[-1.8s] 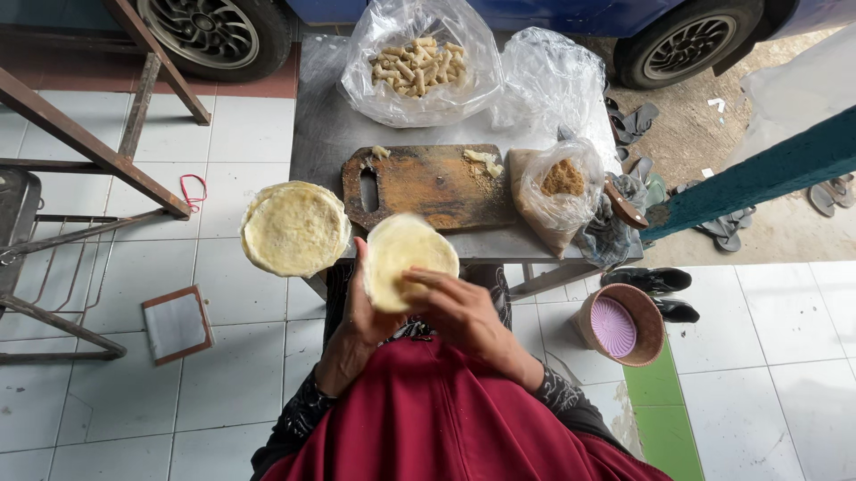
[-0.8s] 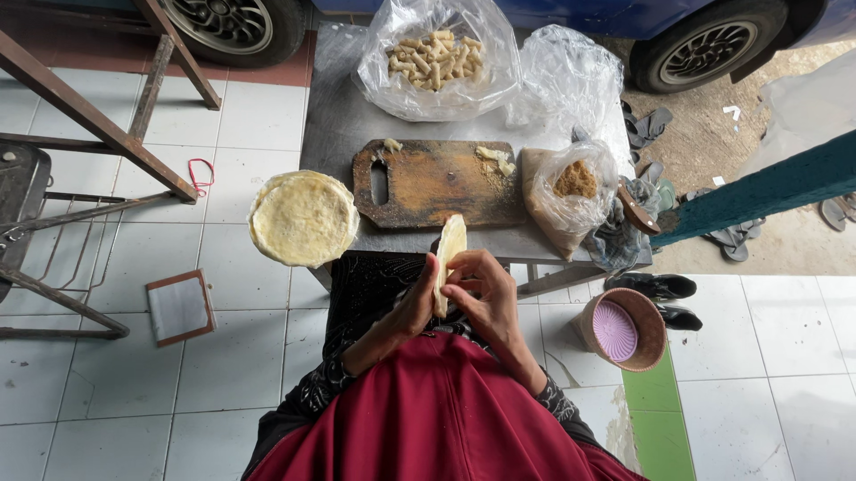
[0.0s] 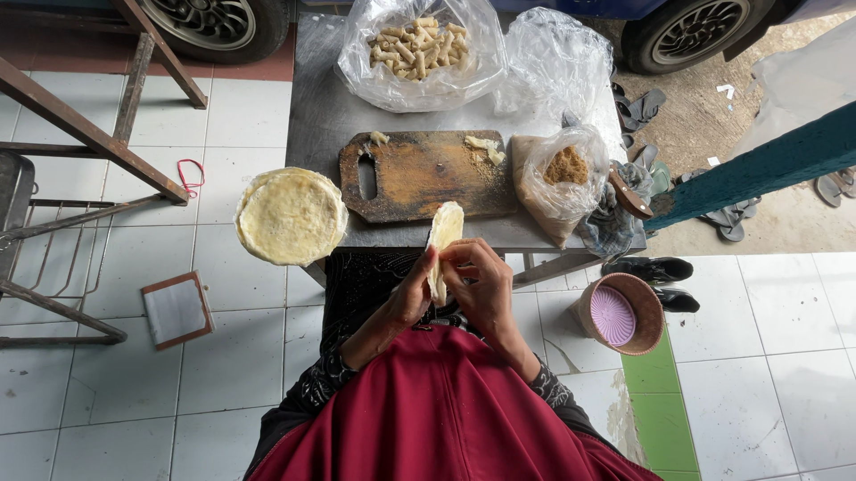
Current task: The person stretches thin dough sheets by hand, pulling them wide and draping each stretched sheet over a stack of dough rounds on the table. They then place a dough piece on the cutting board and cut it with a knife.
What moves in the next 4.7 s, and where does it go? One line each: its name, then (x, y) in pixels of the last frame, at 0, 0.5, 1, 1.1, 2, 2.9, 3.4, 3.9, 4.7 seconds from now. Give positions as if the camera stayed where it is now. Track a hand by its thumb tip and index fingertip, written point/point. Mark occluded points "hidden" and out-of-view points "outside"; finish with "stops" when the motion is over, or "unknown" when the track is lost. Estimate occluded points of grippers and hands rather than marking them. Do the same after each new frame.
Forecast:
small bunch of thin dough sheets: (443, 247) (447, 245) (444, 249) (440, 248) (439, 249) (458, 262) (446, 265) (450, 268) (440, 276)
left hand: (420, 247)/(459, 241) (443, 271)/(434, 218) (440, 256)/(429, 216) (434, 251)/(424, 217) (441, 257)/(416, 215) (455, 283)/(450, 272) (439, 261)/(440, 251) (441, 272)/(447, 262) (434, 280)/(437, 267)
right hand: (438, 264)/(444, 252) (446, 275)/(445, 264) (445, 271)/(444, 265) (442, 269)/(440, 264) (447, 262)/(449, 264) (477, 268)/(466, 249) (455, 264)/(455, 263) (465, 248)/(466, 243) (475, 246)/(472, 245)

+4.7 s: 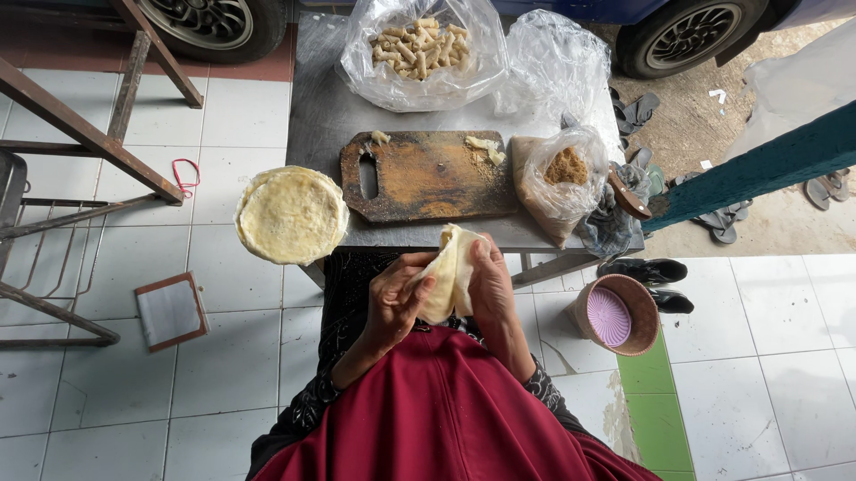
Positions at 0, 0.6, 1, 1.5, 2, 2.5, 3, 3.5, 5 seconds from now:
small bunch of thin dough sheets: (441, 274) (440, 260) (422, 267) (401, 272) (301, 278) (299, 283) (332, 268) (402, 243) (430, 233)
thin round dough sheet: hidden hidden (457, 256) (447, 266) (498, 257) (424, 179) (427, 169) (432, 180) (432, 180)
left hand: (436, 278)/(439, 264) (434, 270)/(438, 255) (420, 259)/(425, 248) (385, 257)/(394, 248) (264, 275)/(265, 260) (270, 275)/(272, 262) (302, 253)/(312, 244) (354, 243)/(375, 232) (419, 251)/(424, 246)
right hand: (477, 244)/(473, 243) (483, 252)/(468, 236) (473, 246)/(465, 239) (458, 253)/(449, 247) (519, 239)/(495, 236) (432, 200)/(417, 192) (423, 211)/(417, 192) (425, 254)/(433, 202) (443, 256)/(440, 256)

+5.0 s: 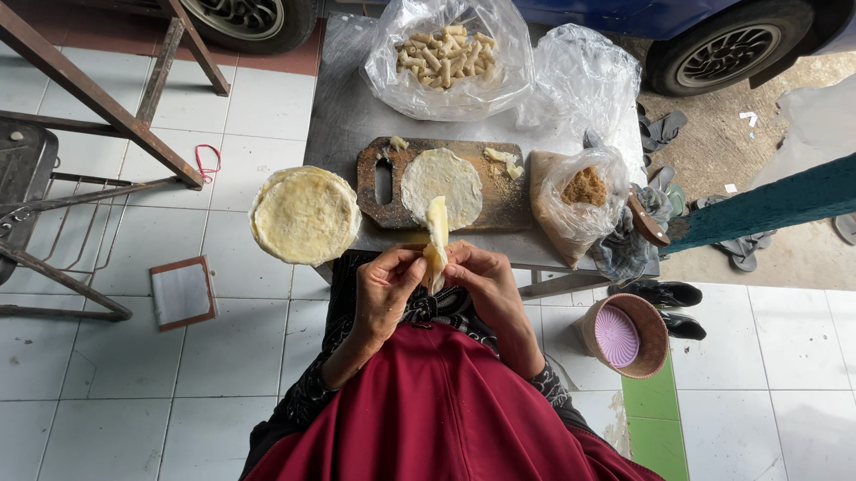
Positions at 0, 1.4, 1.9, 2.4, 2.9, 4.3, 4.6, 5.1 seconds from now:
small bunch of thin dough sheets: (436, 243) (448, 246) (444, 262) (439, 264) (439, 268) (269, 260) (273, 258) (284, 260)
thin round dough sheet: hidden hidden hidden hidden hidden (533, 238) (485, 128) (441, 183)
left hand: (424, 261)/(430, 256) (433, 267)/(434, 265) (432, 268)/(431, 268) (442, 268)/(438, 262) (436, 258)/(435, 246) (224, 258)/(231, 242) (229, 260)/(232, 246) (244, 259)/(248, 246)
right hand: (448, 268)/(445, 268) (443, 281)/(451, 276) (461, 256)/(467, 258) (455, 270)/(463, 249) (464, 253)/(466, 247) (552, 213)/(531, 206) (482, 161)/(479, 151) (450, 222)/(437, 205)

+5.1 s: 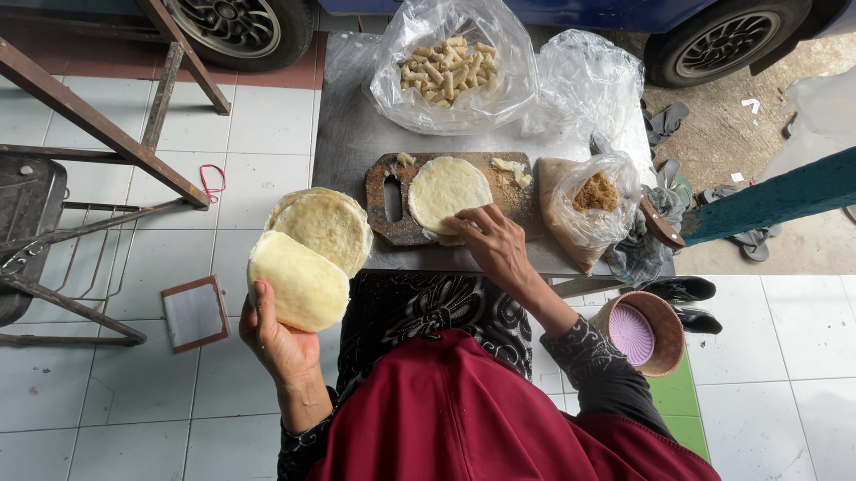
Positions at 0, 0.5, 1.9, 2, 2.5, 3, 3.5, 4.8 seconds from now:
small bunch of thin dough sheets: (298, 282) (367, 276) (440, 260) (442, 260) (441, 274) (438, 272) (447, 271) (455, 278)
left hand: (259, 284)/(262, 270) (335, 280)/(348, 268) (436, 288)/(434, 283) (434, 291)/(435, 287) (424, 283)/(429, 278) (433, 279)/(433, 268) (433, 277)/(443, 270) (440, 286)/(439, 288)
right hand: (461, 233)/(447, 217) (438, 282)/(448, 253) (445, 294)/(446, 286) (438, 306)/(446, 295) (457, 287)/(455, 275) (461, 287)/(453, 282) (461, 282)/(455, 284) (460, 277)/(457, 277)

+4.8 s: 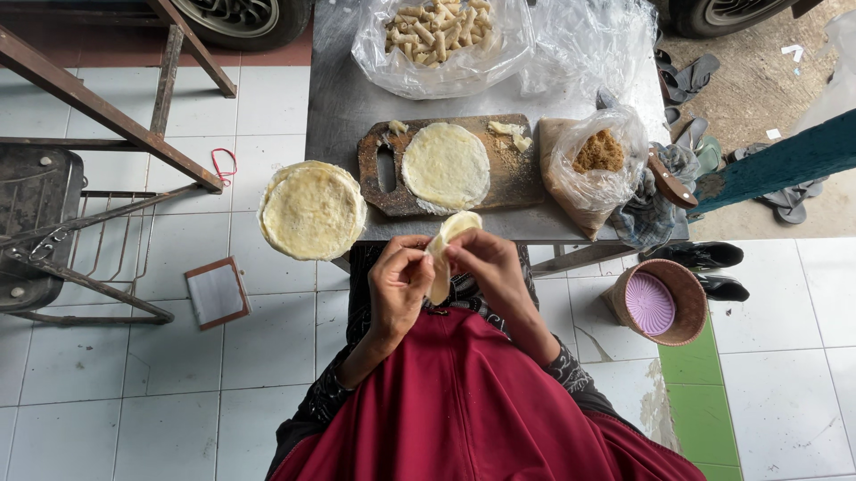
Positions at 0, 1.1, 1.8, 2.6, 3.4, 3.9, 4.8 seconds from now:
small bunch of thin dough sheets: (447, 251) (446, 256) (435, 266) (438, 267) (433, 262) (424, 264) (322, 275)
thin round dough sheet: hidden hidden hidden hidden (471, 263) (465, 262) (526, 200)
left hand: (430, 259)/(431, 261) (442, 257)/(439, 248) (421, 256)/(426, 254) (423, 254)/(432, 254) (421, 256)/(427, 252) (422, 257)/(420, 246) (297, 275)/(291, 261)
right hand: (452, 249)/(451, 250) (450, 253)/(444, 254) (456, 250)/(460, 252) (458, 252)/(474, 235) (481, 242)/(478, 237) (466, 243)/(469, 235) (547, 177)/(543, 172)

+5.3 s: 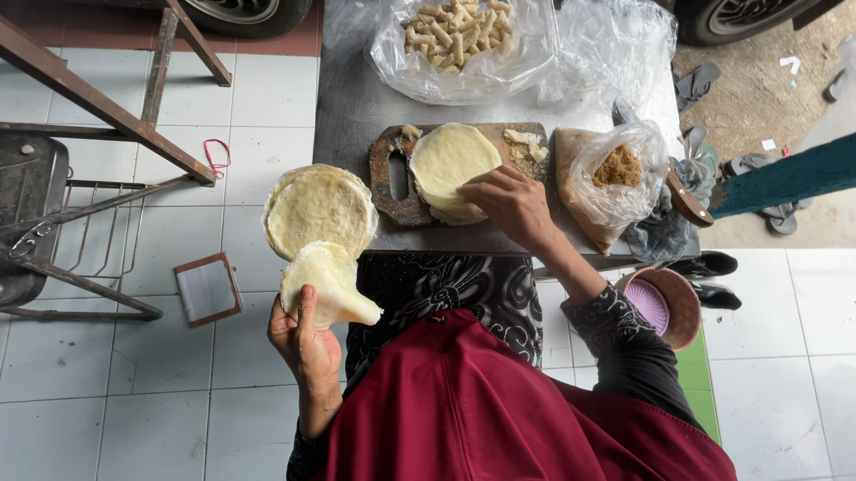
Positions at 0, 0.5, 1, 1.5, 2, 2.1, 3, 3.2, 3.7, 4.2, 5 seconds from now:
small bunch of thin dough sheets: (325, 285) (342, 288) (339, 292) (342, 293) (430, 269) (429, 260) (442, 254) (445, 255) (425, 284) (337, 284) (385, 304)
thin round dough sheet: hidden hidden hidden hidden hidden hidden hidden hidden (474, 283) (599, 197) (457, 176)
left hand: (307, 289)/(302, 274) (327, 287)/(322, 272) (322, 294)/(318, 278) (322, 294)/(320, 279) (413, 281)/(425, 276) (414, 268)/(430, 269) (450, 279)/(447, 268) (447, 278)/(443, 266) (397, 276)/(397, 271) (310, 286)/(312, 277) (374, 281)/(368, 272)
right hand: (470, 199)/(462, 193) (480, 219)/(473, 206) (482, 209)/(481, 202) (487, 227)/(472, 220) (440, 300)/(449, 270) (445, 280)/(453, 260) (464, 275)/(457, 266) (469, 264)/(463, 263) (490, 262)/(474, 246) (613, 187)/(621, 175) (464, 198)/(467, 195)

